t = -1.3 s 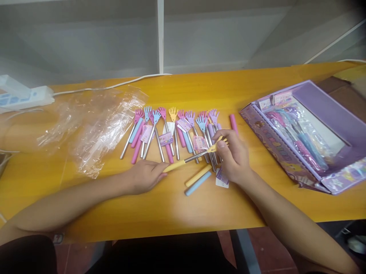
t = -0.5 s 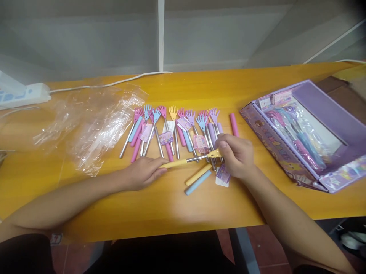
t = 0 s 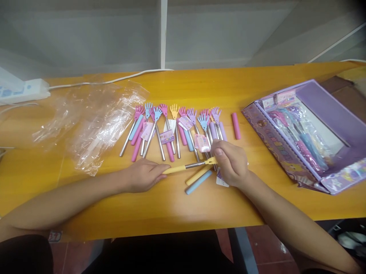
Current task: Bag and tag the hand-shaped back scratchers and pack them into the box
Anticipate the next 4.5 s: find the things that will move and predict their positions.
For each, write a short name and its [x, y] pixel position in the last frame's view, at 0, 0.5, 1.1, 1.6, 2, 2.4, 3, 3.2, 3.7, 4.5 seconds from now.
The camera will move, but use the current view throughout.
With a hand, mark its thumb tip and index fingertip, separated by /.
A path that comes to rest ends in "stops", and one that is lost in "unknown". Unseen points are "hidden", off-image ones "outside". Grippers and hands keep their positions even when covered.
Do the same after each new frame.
yellow hand-shaped back scratcher: [188, 167] [187, 168] [186, 169] [185, 169] [176, 174] [178, 170] [211, 169] [211, 167] [210, 169] [213, 164]
clear plastic bag: hidden hidden hidden hidden hidden hidden hidden [101, 134] [105, 137] [162, 136]
left hand: [164, 175]/[167, 170] [164, 175]/[166, 172] [165, 176]/[166, 171] [165, 177]/[168, 174] [166, 180]/[172, 173] [166, 177]/[168, 174] [129, 172]/[135, 167] [89, 165]/[77, 150] [92, 179]/[84, 169] [150, 219]/[176, 220]
right hand: [217, 151]/[215, 160] [215, 154]/[213, 164] [212, 155]/[212, 165] [210, 157]/[212, 165] [197, 163]/[198, 168] [208, 152]/[200, 148] [214, 156]/[209, 159] [213, 154]/[210, 158] [209, 154]/[206, 156] [211, 148]/[206, 152]

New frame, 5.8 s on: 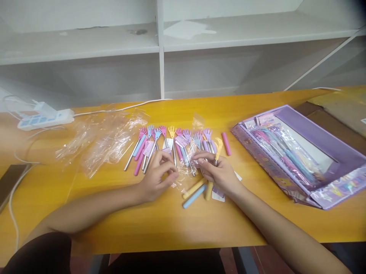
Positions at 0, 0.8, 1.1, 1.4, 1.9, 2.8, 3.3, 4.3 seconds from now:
yellow hand-shaped back scratcher: [214, 169] [208, 167] [196, 177] [195, 176] [197, 171] [190, 171] [189, 172] [184, 167]
clear plastic bag: [189, 156] [163, 147] [161, 146] [160, 143] [156, 142] [158, 145] [159, 148] [155, 141]
left hand: [177, 173]/[176, 176] [177, 166]/[176, 150] [176, 164]/[175, 149] [175, 162]/[173, 146] [171, 157]/[171, 146] [176, 165]/[176, 147] [178, 169]/[182, 154] [173, 159]/[176, 148]
right hand: [198, 159]/[193, 161] [205, 163]/[202, 160] [193, 172]/[184, 175] [191, 174]/[181, 175] [195, 172]/[188, 174] [189, 174]/[191, 173] [187, 173]/[199, 175] [190, 174]/[183, 175]

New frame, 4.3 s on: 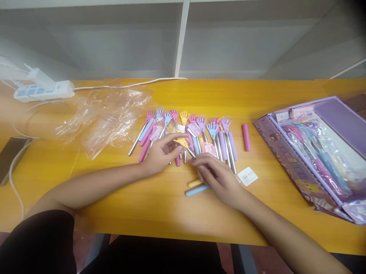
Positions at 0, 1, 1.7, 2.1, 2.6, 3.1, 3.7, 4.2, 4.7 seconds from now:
yellow hand-shaped back scratcher: [196, 158] [185, 152] [183, 151] [185, 150] [185, 147] [184, 145] [183, 145] [181, 148] [180, 147]
clear plastic bag: [164, 126] [162, 122] [166, 121] [173, 128] [180, 137] [181, 139] [181, 141] [179, 144] [179, 144]
left hand: [183, 148]/[188, 136] [177, 142]/[183, 136] [183, 148]/[190, 146] [185, 157]/[196, 153] [192, 173]/[203, 170] [191, 179]/[204, 170] [190, 181]/[206, 167] [189, 186]/[212, 181] [187, 189]/[213, 185]
right hand: [202, 167]/[193, 166] [202, 182]/[189, 173] [202, 189]/[187, 180] [201, 188]/[189, 180] [203, 184]/[200, 181] [199, 180]/[202, 179] [198, 182]/[199, 179] [196, 183]/[202, 184] [201, 184]/[197, 181]

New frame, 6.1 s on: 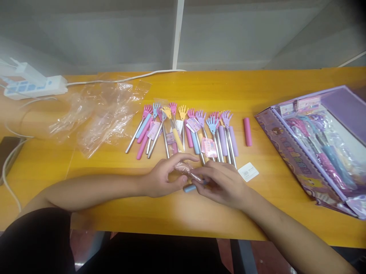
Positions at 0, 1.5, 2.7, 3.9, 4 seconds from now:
yellow hand-shaped back scratcher: [174, 129] [185, 139] [183, 136] [186, 140] [186, 139]
clear plastic bag: [176, 137] [181, 135] [180, 134] [182, 132] [182, 131]
left hand: [189, 180]/[199, 161] [190, 182]/[200, 159] [191, 173]/[199, 150] [192, 175]/[202, 164] [192, 174]/[202, 164]
right hand: [196, 181]/[192, 173] [195, 169]/[202, 162] [199, 182]/[195, 178] [195, 170]/[203, 171] [194, 169]/[205, 168]

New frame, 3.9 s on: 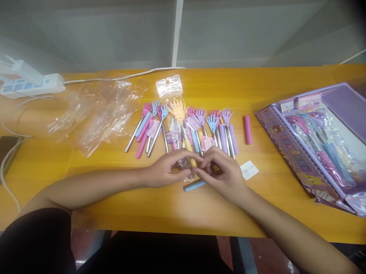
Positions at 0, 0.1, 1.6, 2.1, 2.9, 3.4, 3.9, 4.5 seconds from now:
clear plastic bag: [182, 130] [182, 129] [183, 134] [186, 136] [180, 139] [181, 136] stops
left hand: [192, 173]/[202, 162] [192, 173]/[202, 163] [194, 183]/[208, 158] [194, 179]/[206, 162] [191, 181]/[204, 161] [194, 176]/[203, 160] [193, 173]/[202, 157] [191, 174]/[201, 164]
right hand: [195, 168]/[203, 169] [194, 168]/[205, 167] [196, 173]/[202, 183] [194, 174]/[203, 183] [202, 167]/[209, 177] [201, 171]/[204, 180] [197, 169]/[200, 175] [195, 173]/[200, 182]

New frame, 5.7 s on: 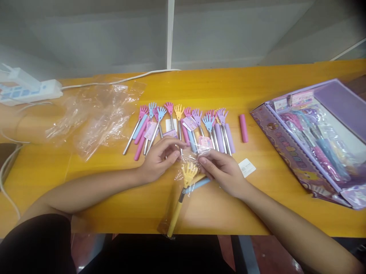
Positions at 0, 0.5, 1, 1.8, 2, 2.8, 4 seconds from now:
yellow hand-shaped back scratcher: [181, 199] [182, 203] [181, 204] [182, 203] [181, 204] [179, 208] [182, 212]
clear plastic bag: [182, 194] [182, 197] [182, 197] [182, 196] [182, 197] [180, 200] [182, 204]
left hand: [179, 154]/[187, 147] [180, 158]/[189, 152] [182, 158]/[189, 154] [186, 157]/[186, 155] [184, 155]/[182, 157] [180, 153]/[178, 158] [181, 155]/[182, 153]
right hand: [200, 158]/[201, 169] [197, 163]/[198, 170] [197, 163]/[199, 171] [198, 164]/[198, 170] [198, 164]/[197, 171] [193, 171]/[195, 175] [197, 164]/[199, 172]

